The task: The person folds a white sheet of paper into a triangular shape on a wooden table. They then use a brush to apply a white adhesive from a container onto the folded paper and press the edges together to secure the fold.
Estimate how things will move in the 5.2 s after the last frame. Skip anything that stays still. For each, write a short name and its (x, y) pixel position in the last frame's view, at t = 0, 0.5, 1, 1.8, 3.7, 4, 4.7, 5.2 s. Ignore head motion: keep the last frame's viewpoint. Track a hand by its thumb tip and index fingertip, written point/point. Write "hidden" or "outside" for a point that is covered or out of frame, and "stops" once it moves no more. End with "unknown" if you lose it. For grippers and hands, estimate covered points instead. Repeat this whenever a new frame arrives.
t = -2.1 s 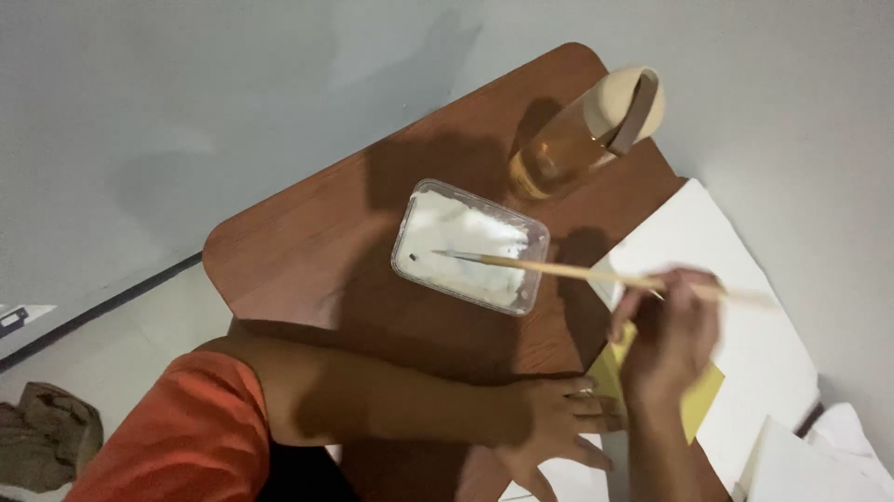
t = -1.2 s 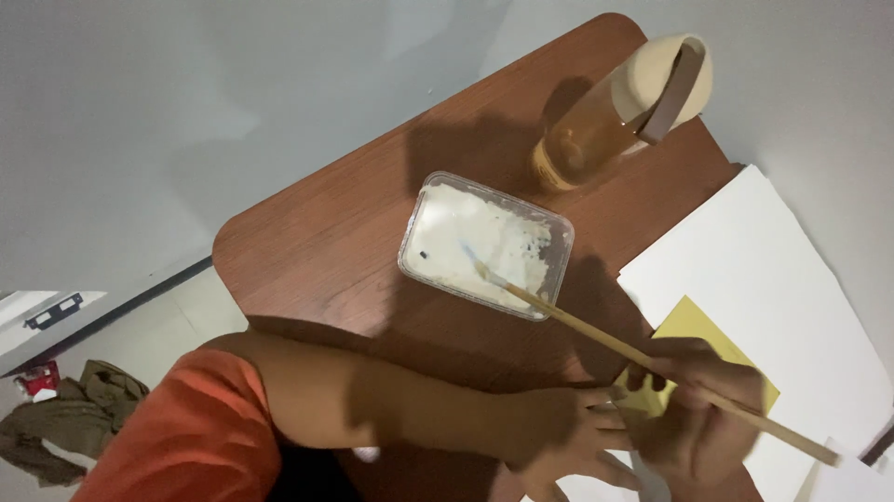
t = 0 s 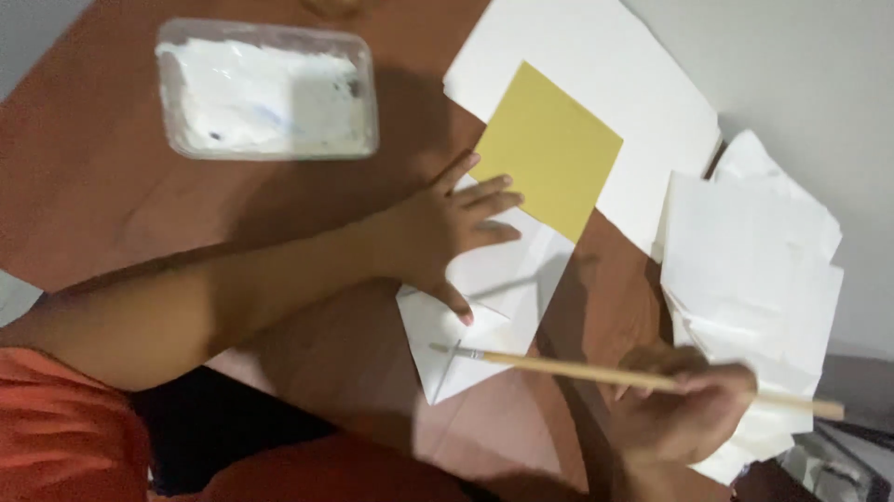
long wooden glue brush: (636, 379) (532, 461) (546, 452) (550, 450) (544, 499) (515, 481) (544, 471) (651, 411)
right hand: (705, 381)/(686, 398) (551, 490)/(574, 498) (587, 491)/(586, 480) (601, 490)/(624, 501) (624, 473)/(657, 489) outside outside (722, 412)/(672, 411)

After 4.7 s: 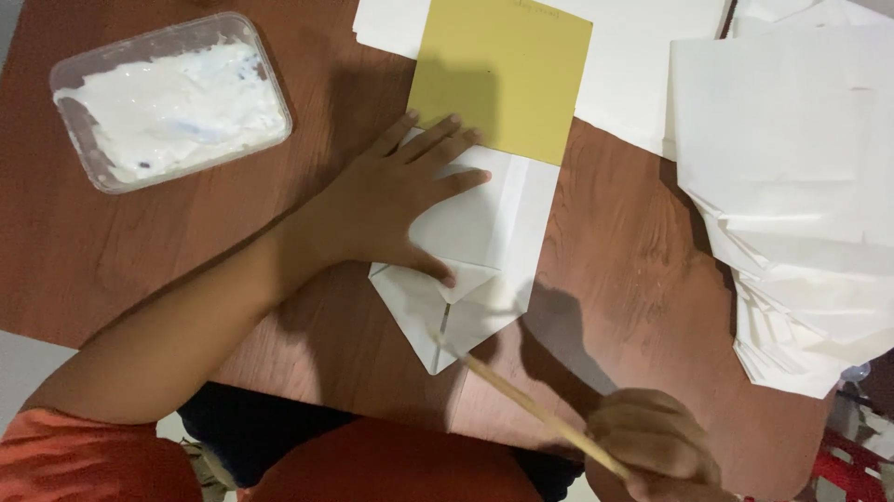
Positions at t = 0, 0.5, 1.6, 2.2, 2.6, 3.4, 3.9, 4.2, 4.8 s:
long wooden glue brush: (556, 424) (658, 340) (200, 69) stops
left hand: (453, 291)/(481, 176) (456, 297)/(492, 175) (456, 303)/(489, 182) (463, 311)/(492, 183) (460, 306)/(489, 185) (462, 302)/(495, 195) (439, 373)/(426, 358) (428, 348)/(431, 354) (445, 320)/(439, 315)
right hand: (630, 482)/(621, 472) (750, 325)/(694, 334) (339, 136)/(378, 156) (457, 399)/(451, 398) (460, 390)/(457, 383) (461, 382)/(450, 370) (488, 361)/(496, 354) (500, 360)/(502, 352) (493, 324)/(501, 330)

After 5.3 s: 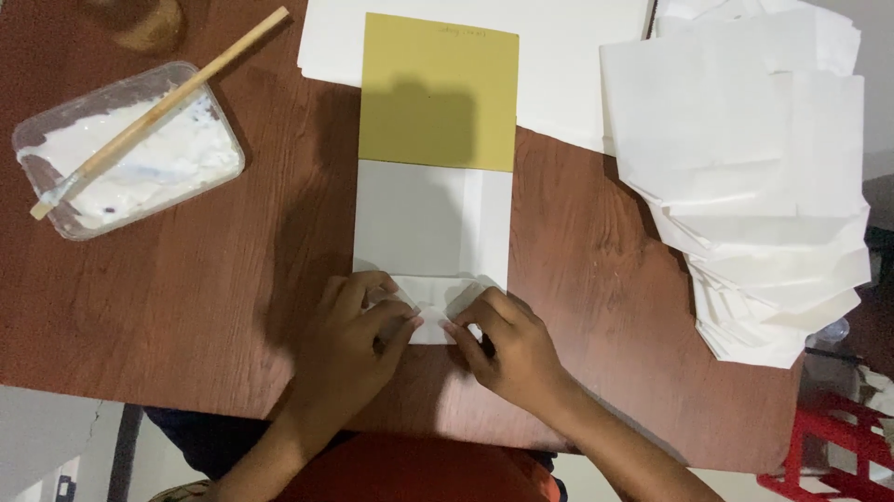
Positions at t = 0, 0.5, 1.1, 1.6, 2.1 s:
left hand: (417, 318)/(411, 315) (410, 304)/(406, 298) (431, 298)/(412, 267) (408, 337)/(411, 275) (404, 370)/(408, 338)
right hand: (450, 324)/(460, 321) (450, 318)/(458, 325) (456, 332)/(459, 294) (440, 311)/(439, 280) (437, 366)/(444, 352)

